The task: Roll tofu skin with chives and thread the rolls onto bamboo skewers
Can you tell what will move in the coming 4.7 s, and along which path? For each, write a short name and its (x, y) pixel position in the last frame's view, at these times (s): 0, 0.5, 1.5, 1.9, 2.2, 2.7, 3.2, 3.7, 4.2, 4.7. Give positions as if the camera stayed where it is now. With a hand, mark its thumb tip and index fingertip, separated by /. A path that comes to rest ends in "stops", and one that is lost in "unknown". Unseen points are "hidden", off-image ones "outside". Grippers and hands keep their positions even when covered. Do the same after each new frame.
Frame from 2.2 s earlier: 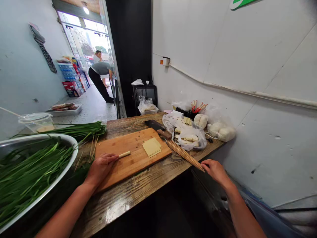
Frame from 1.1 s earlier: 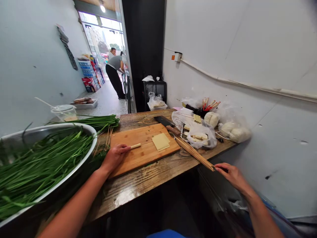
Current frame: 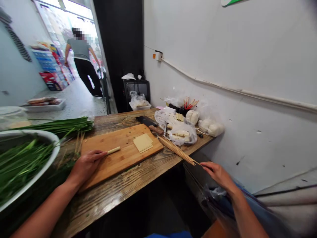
bamboo skewer: (196, 162) (173, 165) (115, 173) (115, 174) (115, 174) (114, 174) (113, 175) (112, 175) (111, 175) (110, 174)

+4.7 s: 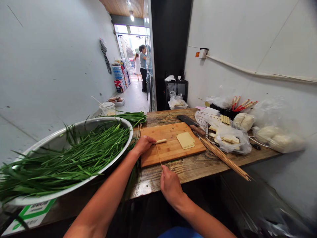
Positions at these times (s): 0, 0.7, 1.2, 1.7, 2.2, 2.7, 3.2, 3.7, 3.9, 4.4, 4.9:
rolled tofu skin with chives: (160, 141) (160, 141) (160, 141) (157, 138) (151, 137) stops
bamboo skewer: (159, 157) (158, 155) (157, 153) (150, 160) stops
square tofu skin sheet: (185, 139) (185, 139) (185, 139) (185, 139) (183, 138) (177, 121) (165, 145) (158, 153) stops
small bunch of green chives: hidden hidden hidden hidden hidden hidden hidden hidden hidden (98, 138) (107, 133)
left hand: (154, 142)/(157, 142) (154, 142)/(157, 142) (155, 141)/(157, 142) (152, 139)/(154, 139) (143, 134)/(146, 130) (158, 133)/(161, 128) (133, 175)/(140, 164) (61, 175)/(72, 168) (68, 171)/(79, 167) (99, 140)/(104, 141) (103, 141)/(108, 140)
right hand: (165, 175)/(161, 167) (161, 167)/(159, 164) (158, 164)/(157, 160) (194, 150)/(191, 148) (187, 143)/(188, 147) (177, 126)/(176, 128) (165, 157)/(163, 150) (114, 141)/(114, 142) (114, 144)/(114, 144) (104, 135)/(102, 135) (116, 131)/(109, 126)

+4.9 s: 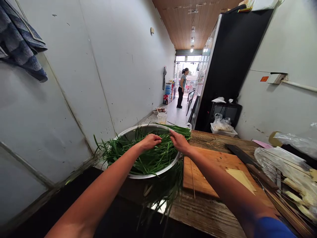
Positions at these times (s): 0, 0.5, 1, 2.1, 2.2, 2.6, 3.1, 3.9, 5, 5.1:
small bunch of green chives: (165, 137) (166, 139) (163, 135) (170, 138) (171, 138) (171, 138) (172, 140) (171, 141) (241, 177) (243, 181)
left hand: (161, 142)/(163, 142) (163, 143)/(164, 143) (152, 141)/(154, 141) (172, 142)/(170, 144) (173, 143)/(171, 145) (173, 143)/(170, 146) (174, 146)/(171, 148) (169, 148)/(166, 150) (235, 176)/(235, 182) (243, 179)/(243, 186)
right hand: (172, 138)/(168, 132) (170, 138)/(169, 137) (170, 130)/(175, 134) (178, 140)/(175, 127) (178, 141)/(174, 129) (178, 142)/(174, 130) (180, 145)/(175, 133) (182, 142)/(181, 143) (255, 182)/(249, 173) (254, 184)/(251, 179)

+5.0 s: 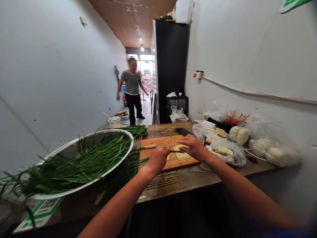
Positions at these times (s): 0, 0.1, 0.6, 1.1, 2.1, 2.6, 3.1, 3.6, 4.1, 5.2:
small bunch of green chives: (171, 151) (174, 153) (174, 149) (172, 151) (164, 151) (164, 156) (165, 156) (164, 158) (164, 158) hidden
left hand: (168, 152)/(169, 156) (173, 152)/(175, 157) (174, 150)/(176, 152) (174, 146)/(177, 145) (163, 152)/(165, 151) (163, 156)/(164, 158) (163, 156)/(164, 159) (162, 159)/(163, 161) stops
right hand: (178, 151)/(175, 146) (178, 152)/(178, 150) (176, 152)/(179, 155) (172, 144)/(173, 147) (166, 152)/(165, 153) (168, 156)/(169, 159) (173, 153)/(170, 154) (168, 161)/(170, 161) (169, 158)/(170, 161) (168, 158)/(168, 159)

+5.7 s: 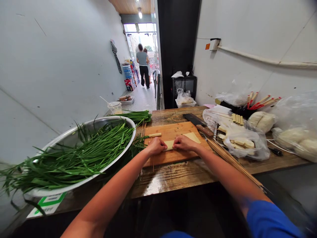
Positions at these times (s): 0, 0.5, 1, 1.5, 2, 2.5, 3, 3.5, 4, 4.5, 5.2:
right hand: (174, 147)/(176, 150) (172, 152)/(170, 151) (171, 149)/(173, 151) (170, 149)/(172, 151) (171, 149)/(171, 149) (170, 150)/(171, 150) (170, 149)/(172, 150) (170, 146)/(171, 149) (171, 148)/(172, 148) (170, 147)/(173, 148) (169, 146)/(170, 145)

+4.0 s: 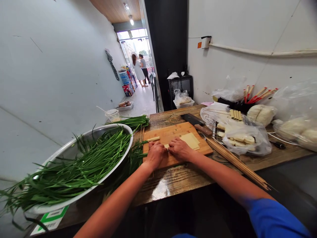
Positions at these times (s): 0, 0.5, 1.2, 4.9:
square tofu skin sheet: (166, 147) (166, 147) (166, 147) (176, 156)
right hand: (170, 152)/(171, 152) (169, 151)/(172, 151) (168, 150)/(169, 149) (177, 164)/(177, 168)

